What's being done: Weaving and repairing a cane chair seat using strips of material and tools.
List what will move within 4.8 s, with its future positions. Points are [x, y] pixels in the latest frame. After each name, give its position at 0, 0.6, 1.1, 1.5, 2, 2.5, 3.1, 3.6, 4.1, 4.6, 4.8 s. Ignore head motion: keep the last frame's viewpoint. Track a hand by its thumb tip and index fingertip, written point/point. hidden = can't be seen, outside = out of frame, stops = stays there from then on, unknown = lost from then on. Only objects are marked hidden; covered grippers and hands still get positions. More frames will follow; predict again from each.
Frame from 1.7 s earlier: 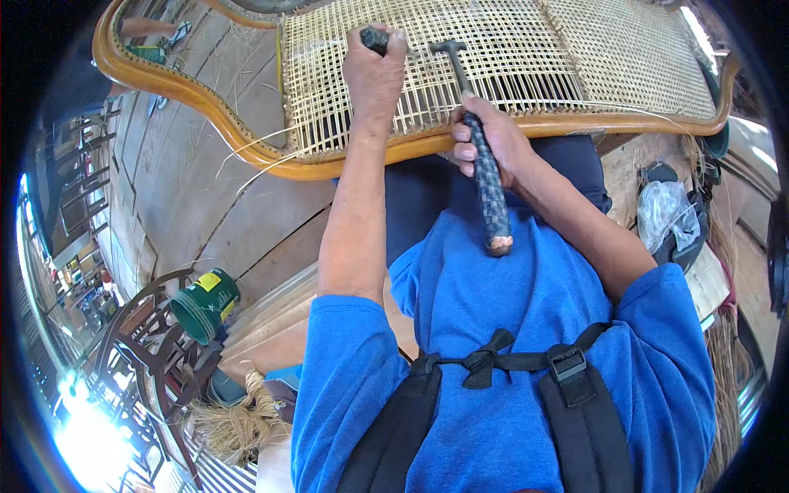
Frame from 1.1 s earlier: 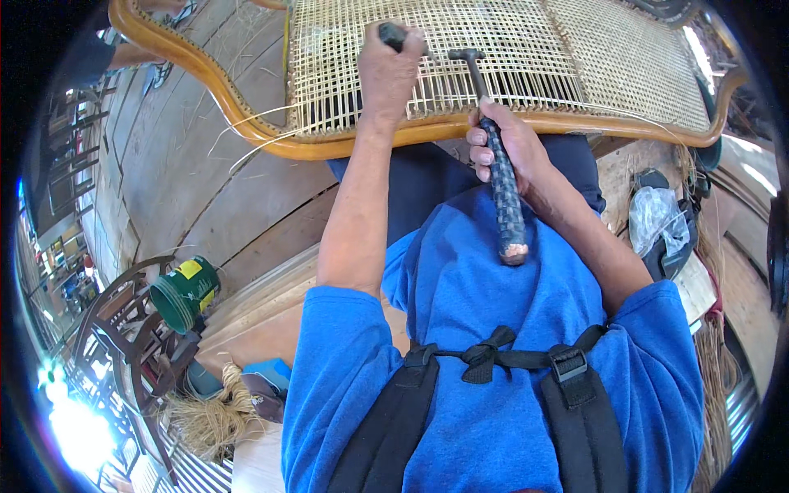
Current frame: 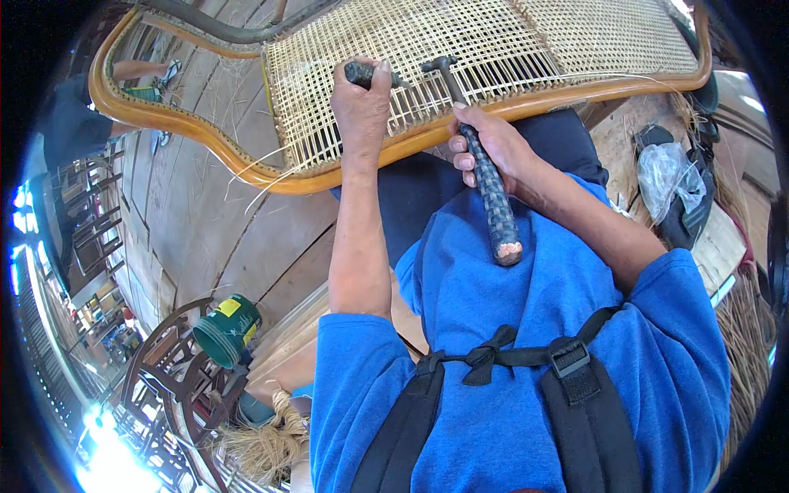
hammer with black wrapped handle: [478, 155] [617, 107] [638, 201] stops
awl with black wrapped handle: [370, 75] [436, 120] [608, 173] hidden hidden hidden hidden hidden hidden [606, 148] [606, 148]
cutters with black looped handles: hidden [631, 237] [631, 237] [595, 198] [514, 133] [396, 72] [324, 182] [324, 179] [612, 161] [616, 226] [615, 247]
thin cane strip: [256, 163] [256, 163] [256, 163] [256, 163] [256, 163] [256, 163] [221, 175] [220, 178] [315, 206] [597, 107] [669, 113]
left hand: [385, 64]/[373, 66] [449, 117]/[434, 99] [601, 176]/[606, 173] [605, 211]/[602, 199] [438, 123]/[433, 124] [306, 138]/[303, 130] [278, 163]/[275, 159] [274, 163]/[271, 159] [471, 172]/[476, 157] [640, 220]/[652, 216] [632, 220]/[650, 217]
right hand: [456, 109]/[454, 130] [603, 101]/[602, 115] [633, 215]/[640, 206] [609, 247]/[630, 226] [644, 224]/[644, 232] [401, 73]/[417, 98] [293, 166]/[306, 187] [288, 173]/[313, 188] [602, 169]/[606, 168] [618, 144]/[600, 156] [660, 149]/[647, 149]

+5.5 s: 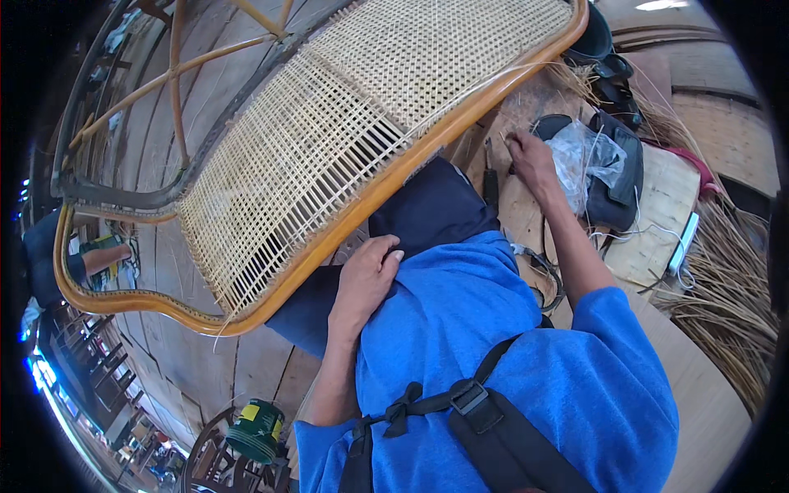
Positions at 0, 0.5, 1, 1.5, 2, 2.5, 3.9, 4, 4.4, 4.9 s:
small glue-tipped stick: hidden hidden hidden hidden hidden [214, 344] [231, 310] [231, 312] [223, 345] [230, 357]
left hand: [398, 256]/[394, 242] [365, 242]/[362, 231] [359, 248]/[357, 239] [369, 242]/[366, 233] [438, 269]/[441, 257] [225, 341]/[228, 324] [237, 326]/[237, 319] [239, 327]/[239, 319] [234, 356]/[231, 349] [245, 366]/[239, 362]
right hand: [511, 141]/[512, 139] [528, 64]/[528, 58] [531, 59]/[532, 56] [538, 59]/[541, 59] [557, 142]/[555, 155] [241, 301]/[246, 297] unknown

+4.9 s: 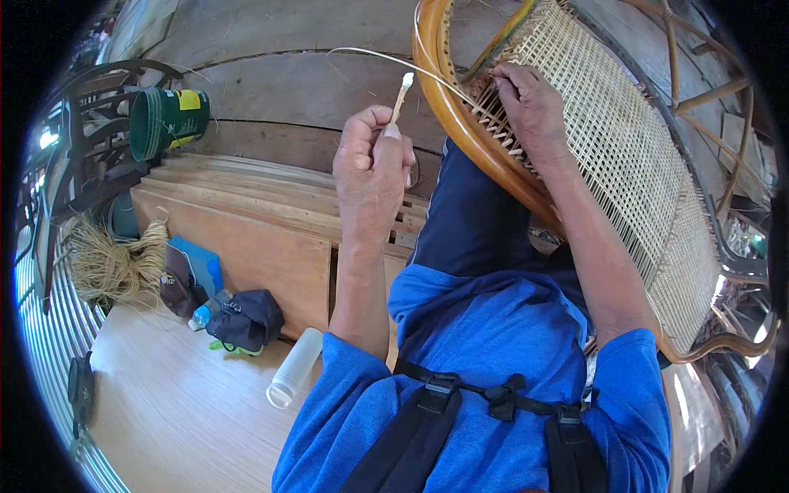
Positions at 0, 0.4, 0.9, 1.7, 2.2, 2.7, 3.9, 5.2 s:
small glue-tipped stick: [401, 99] [389, 105] [395, 107] [638, 233] [618, 360] hidden hidden hidden
left hand: [392, 132]/[394, 117] [381, 136]/[383, 122] [387, 137]/[392, 125] [606, 239]/[616, 231] [603, 253]/[618, 247] [557, 237]/[571, 223] [437, 79]/[462, 73] [389, 102]/[368, 97]
right hand: [500, 79]/[497, 69] [501, 86]/[497, 73] [501, 73]/[499, 65] [592, 238]/[585, 213] [609, 360]/[597, 355] [622, 333]/[633, 321] [529, 119]/[505, 84] [672, 126]/[671, 123]

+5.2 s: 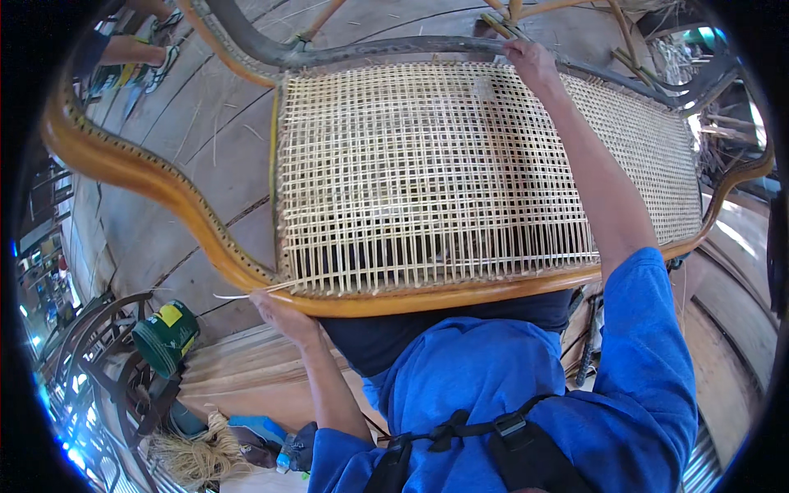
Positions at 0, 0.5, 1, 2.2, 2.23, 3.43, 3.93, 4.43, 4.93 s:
bunch of small cane pegs: hidden hidden hidden hidden hidden hidden hidden [565, 336] [525, 329]
left hand: [262, 292]/[255, 285] [251, 302]/[247, 278] [253, 300]/[248, 278] [254, 298]/[255, 275] [254, 297]/[255, 274] [235, 266]/[229, 258] [237, 263]/[230, 254] [300, 315]/[273, 295] [521, 335]/[519, 327]
right hand: [506, 47]/[505, 42] [500, 61]/[498, 62] [504, 63]/[501, 60] [462, 58]/[460, 58] [463, 58]/[462, 59] [570, 330]/[573, 327] [567, 331]/[566, 326] [575, 331]/[573, 327] [533, 342]/[529, 334]

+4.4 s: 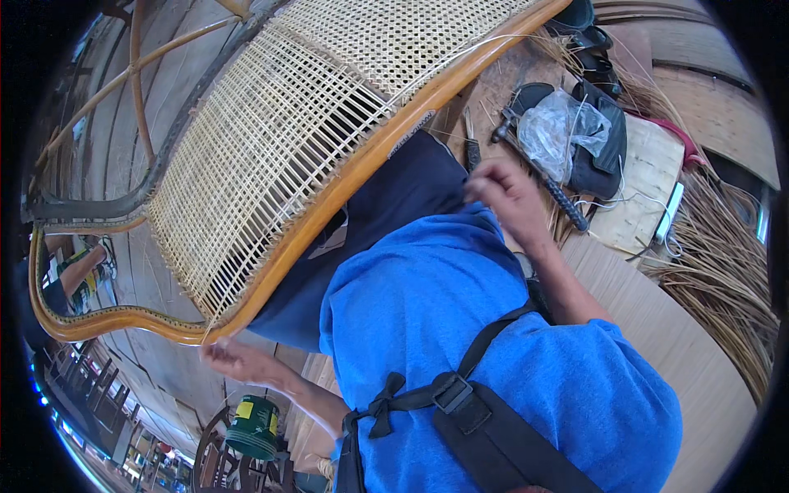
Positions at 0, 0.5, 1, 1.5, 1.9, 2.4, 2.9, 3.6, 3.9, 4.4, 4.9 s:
bunch of small cane pegs: [469, 197] [377, 230] [381, 215] [388, 215] [387, 216] [386, 215] [385, 216] [397, 217] [395, 233] [379, 246] [365, 253]
left hand: [217, 337]/[207, 336] [380, 239]/[384, 231] [377, 223]/[382, 216] [389, 221]/[395, 219] [389, 222]/[394, 220] [388, 225]/[395, 219] [385, 223]/[392, 219] [397, 230]/[400, 224] [393, 247]/[397, 241] [383, 254]/[388, 243] [379, 255]/[387, 250]
right hand: [476, 183]/[472, 181] [390, 236]/[382, 232] [514, 82]/[510, 81] [548, 172]/[546, 177] [556, 197]/[564, 186] [550, 190]/[556, 184] [548, 191]/[550, 189] [482, 188]/[473, 183] [418, 213]/[399, 216] [388, 239]/[361, 239] [377, 251]/[361, 249]

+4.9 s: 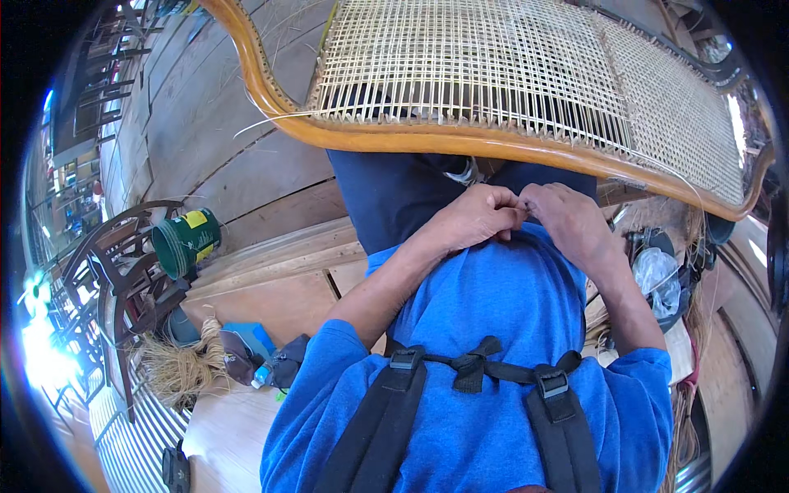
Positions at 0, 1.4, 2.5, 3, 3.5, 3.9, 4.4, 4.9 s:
bunch of small cane pegs: [520, 206] [501, 205] hidden hidden hidden hidden hidden hidden
left hand: [526, 219]/[525, 222] [503, 220]/[505, 220] [334, 111]/[312, 95] [346, 107]/[327, 93] [314, 126]/[279, 116] [318, 122]/[295, 108] [315, 124]/[300, 107] [279, 121]/[253, 112]
right hand: [540, 215]/[532, 202] [510, 205]/[503, 200] [352, 67]/[354, 67] [339, 71]/[334, 68] [343, 71]/[334, 73] [327, 73]/[329, 81] [336, 80]/[326, 79] [326, 97]/[323, 103]

